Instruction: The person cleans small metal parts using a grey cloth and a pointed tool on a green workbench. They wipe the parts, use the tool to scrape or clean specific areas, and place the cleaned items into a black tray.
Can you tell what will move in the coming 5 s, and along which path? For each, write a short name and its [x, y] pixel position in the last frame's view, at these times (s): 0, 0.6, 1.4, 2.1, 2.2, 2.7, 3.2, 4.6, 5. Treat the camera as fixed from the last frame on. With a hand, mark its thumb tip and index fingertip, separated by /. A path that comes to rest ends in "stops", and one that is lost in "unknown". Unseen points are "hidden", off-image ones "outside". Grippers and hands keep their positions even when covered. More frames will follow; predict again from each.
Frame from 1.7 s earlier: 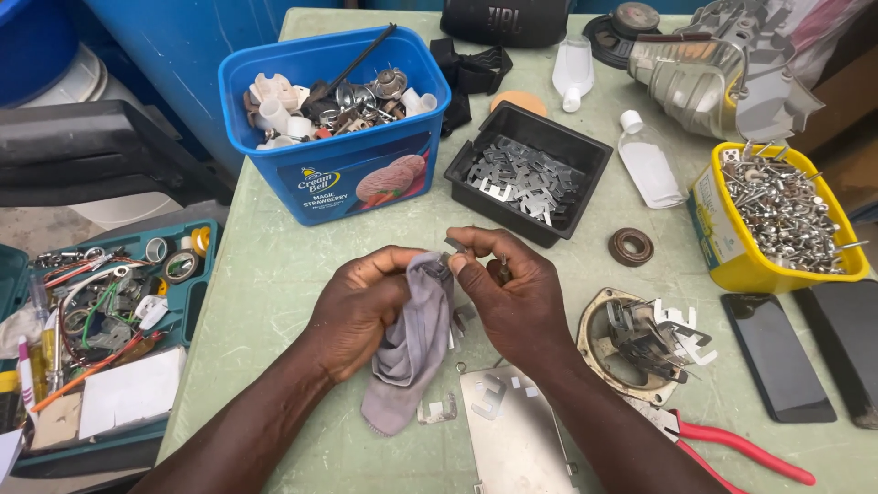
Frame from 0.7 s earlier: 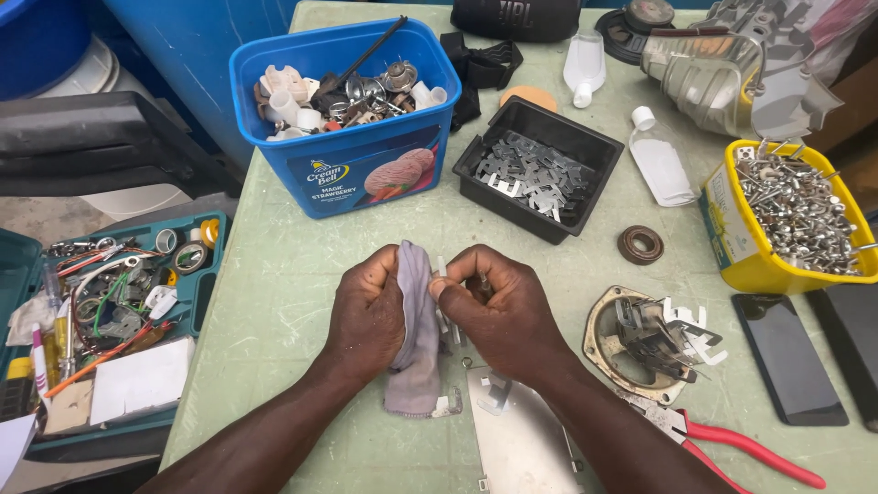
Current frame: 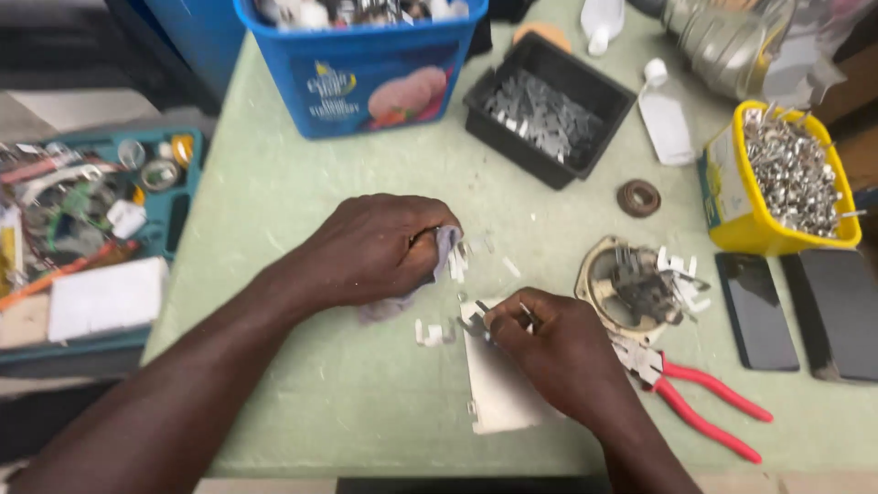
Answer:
grey cloth: [412, 285] [360, 261] [377, 267] [371, 276] stops
pointed brass tool: [527, 318] [589, 351] [547, 383] [530, 386] [530, 387] [530, 388] [526, 388] [538, 393] [538, 393]
E-shaped metal plate: [475, 317] [492, 324] [487, 346] stops
left hand: [425, 241]/[441, 254] [474, 332]/[471, 314] [466, 360]/[459, 343] [464, 364]/[445, 356] [463, 364]/[453, 359] [463, 364]/[458, 354] stops
right hand: [496, 320]/[489, 332] [591, 331]/[548, 325] [514, 383]/[516, 369] [507, 379]/[510, 377] [508, 382]/[511, 377] [505, 383]/[509, 374] [502, 383]/[507, 376] [514, 387]/[520, 385] [511, 386]/[523, 389]

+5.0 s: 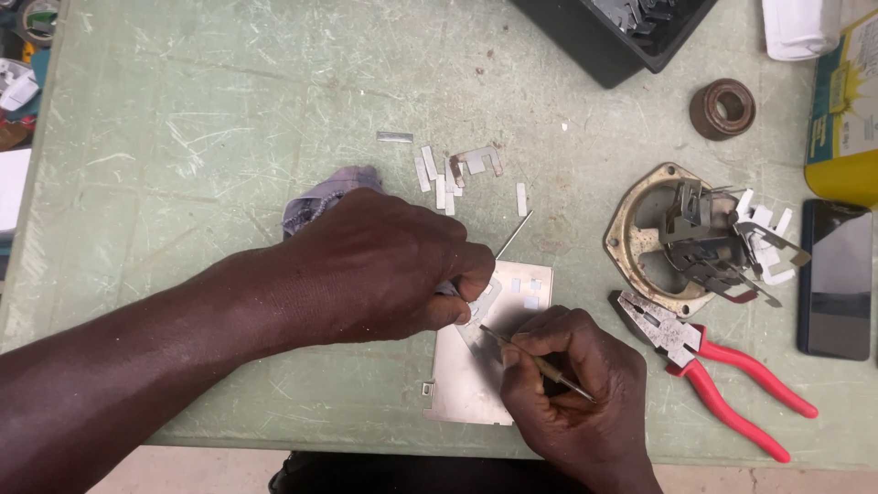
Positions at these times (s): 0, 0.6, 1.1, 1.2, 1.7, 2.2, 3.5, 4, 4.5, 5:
grey cloth: [329, 195] [412, 292] [386, 242] [387, 240] [354, 248] [432, 335] [392, 338] [289, 280] [72, 337] [261, 329]
pointed brass tool: [542, 365] [585, 286] [553, 276] [552, 278] [557, 280] [542, 273] [491, 256] outside [582, 242] [523, 111]
E-shaped metal plate: [483, 301] [487, 293] [497, 292] [497, 291] [541, 295] [454, 307] hidden hidden outside outside
left hand: [454, 307]/[448, 302] [472, 264]/[469, 274] [462, 152]/[448, 174] [449, 151]/[482, 152] [405, 168]/[384, 160] [461, 271]/[426, 300] [387, 275]/[367, 328] [158, 210]/[193, 281] outside [212, 318]/[246, 226]
right hand: [508, 351]/[523, 358] [556, 319]/[542, 284] [491, 326]/[505, 276] [487, 343]/[512, 280] [509, 347]/[538, 361] [472, 305]/[480, 303] [433, 309]/[419, 275] outside [553, 269]/[528, 233] [488, 171]/[492, 162]

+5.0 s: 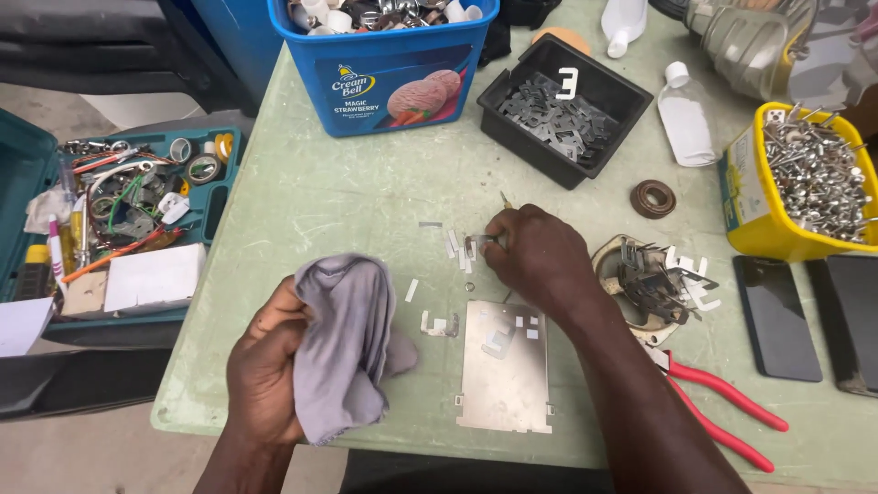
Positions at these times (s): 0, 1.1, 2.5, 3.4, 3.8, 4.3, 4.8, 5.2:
grey cloth: [343, 346] [368, 349] [379, 330] [409, 368] [431, 372] [438, 363] [437, 374] [434, 376]
pointed brass tool: [508, 207] [596, 344] [524, 339] [497, 331] [498, 339] [495, 342] [493, 352] [500, 358]
E-shaped metal plate: [498, 338] [498, 338] [494, 348] [445, 314] [453, 314] hidden hidden hidden
left hand: [316, 336]/[338, 280] [366, 309]/[362, 313] [378, 297]/[351, 277] [368, 317]/[391, 284] [427, 336]/[423, 329] [423, 329]/[443, 338] [432, 334]/[439, 354] [435, 336]/[434, 352]
right hand: [488, 246]/[491, 241] [566, 376]/[557, 358] [491, 352]/[515, 357] [451, 329]/[453, 302] [450, 337]/[456, 304] [453, 345]/[454, 350] [455, 350]/[443, 364] [471, 359]/[441, 345]

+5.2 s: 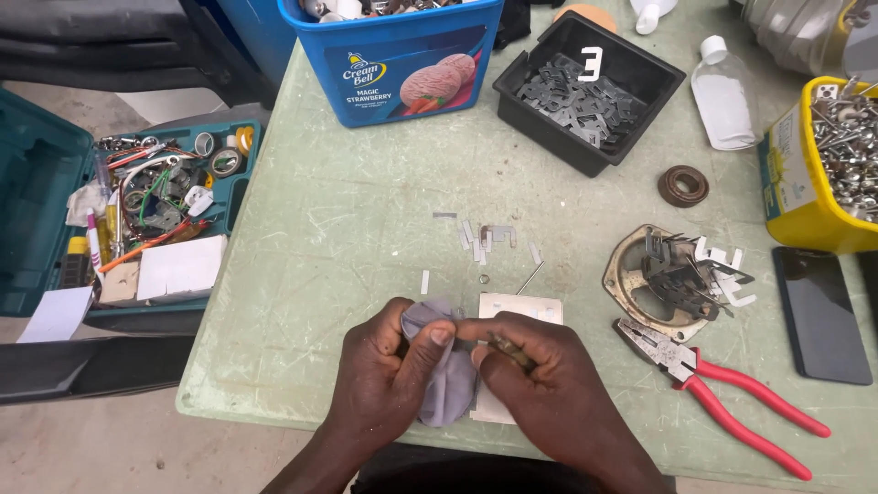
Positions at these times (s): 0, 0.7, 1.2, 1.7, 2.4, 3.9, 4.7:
grey cloth: [442, 368] [417, 387] [358, 326] [327, 346] [352, 333] [407, 334] [412, 353]
pointed brass tool: [510, 351] [481, 336] hidden hidden hidden [546, 336] [546, 336]
E-shaped metal plate: hidden hidden [526, 201] [589, 127] stops
bunch of E-shaped metal plates: [693, 276] [693, 276] [693, 276] [693, 276] [693, 276] [674, 251] [694, 261]
left hand: [443, 328]/[443, 343] [416, 311]/[403, 364] [283, 263]/[320, 294] [245, 278]/[281, 313] [308, 277]/[328, 318] [384, 287]/[408, 311] [394, 298]/[412, 321]
right hand: [480, 352]/[450, 336] [440, 351]/[449, 358] [549, 220]/[528, 248] [525, 241]/[506, 261] [572, 337]/[548, 320] [649, 251]/[657, 237] [661, 238]/[675, 244]

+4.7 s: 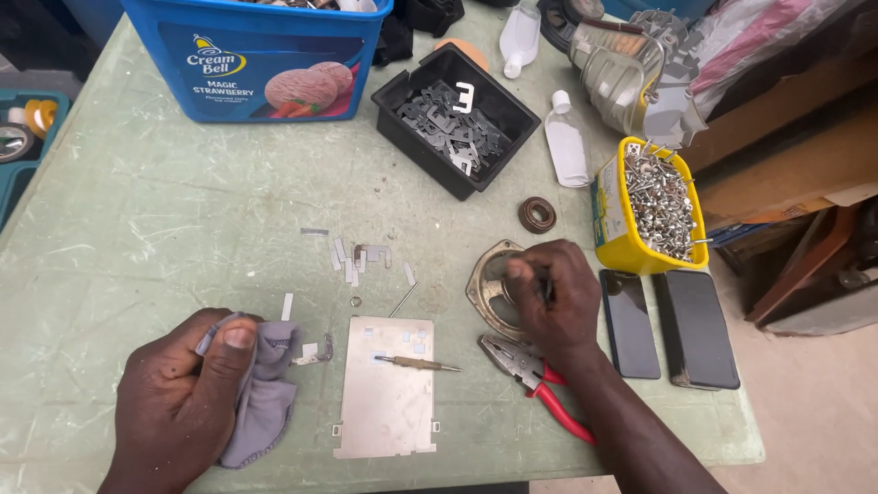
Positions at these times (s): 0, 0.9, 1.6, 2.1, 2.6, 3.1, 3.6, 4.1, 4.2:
grey cloth: [261, 391] [253, 379] [257, 371] [251, 369] [255, 376] [254, 383] stops
bunch of E-shaped metal plates: [538, 285] [527, 83] hidden hidden hidden hidden hidden hidden hidden
dark E-shaped metal plate: hidden [554, 290] [554, 290] [575, 258] [503, 262] hidden hidden hidden hidden
left hand: [240, 328]/[264, 352] [232, 321]/[259, 360] [230, 317]/[250, 341] [227, 311]/[267, 331] [229, 321]/[261, 354] [233, 327]/[246, 376] [234, 329]/[256, 367] [233, 333]/[251, 369] [234, 332]/[248, 377]
right hand: [512, 265]/[523, 269] [524, 49]/[523, 53] [576, 275]/[570, 254] [586, 261]/[581, 232] [509, 276]/[490, 256] [500, 278]/[471, 262] [512, 272]/[478, 237] [489, 258]/[467, 251] [487, 259]/[467, 243]

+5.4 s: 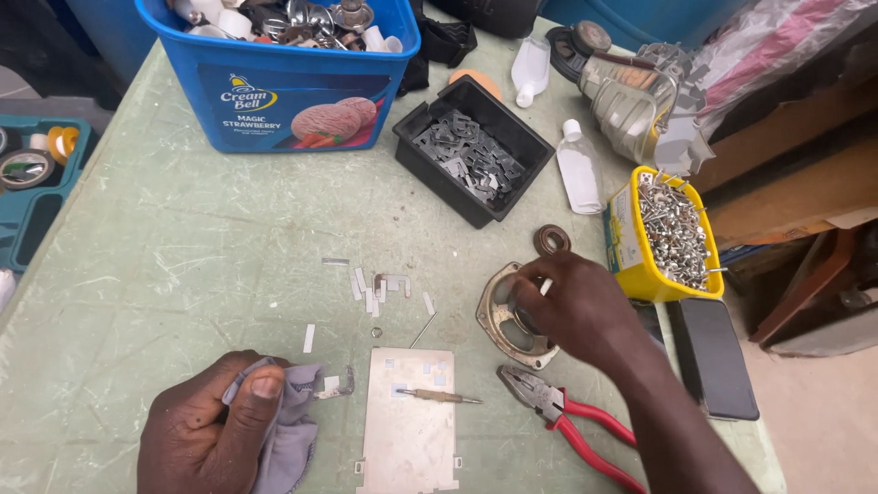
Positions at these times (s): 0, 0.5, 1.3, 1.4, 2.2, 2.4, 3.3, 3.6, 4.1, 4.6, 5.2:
grey cloth: [288, 425] [289, 424] [293, 424] [291, 421] [224, 415] [235, 397] [231, 384] stops
pointed brass tool: [438, 397] [438, 397] [438, 397] [438, 397] [438, 397] [427, 394] [488, 426] [491, 426] [529, 409] [456, 324] [393, 286]
rusty E-shaped metal plate: [392, 283] [392, 283] [392, 283] [392, 283] [392, 283] [392, 283] [392, 283] [396, 284] [408, 274] [388, 279] [366, 285]
left hand: [270, 367]/[282, 413] [269, 376]/[287, 409] [275, 370]/[290, 404] [275, 365]/[282, 413] [128, 356]/[187, 370] [136, 368]/[201, 340] [356, 307]/[363, 279] [384, 293]/[368, 289] [399, 284]/[390, 282] [398, 283]/[405, 253] [329, 269]/[357, 260]
right hand: [519, 283]/[512, 292] [508, 294]/[507, 282] [543, 324]/[554, 331] [538, 312]/[547, 322] [445, 362]/[438, 350] [432, 405]/[433, 401] [462, 426]/[468, 395] [468, 419]/[469, 400] [507, 408]/[493, 408] [451, 330]/[431, 318] [385, 298]/[385, 299]

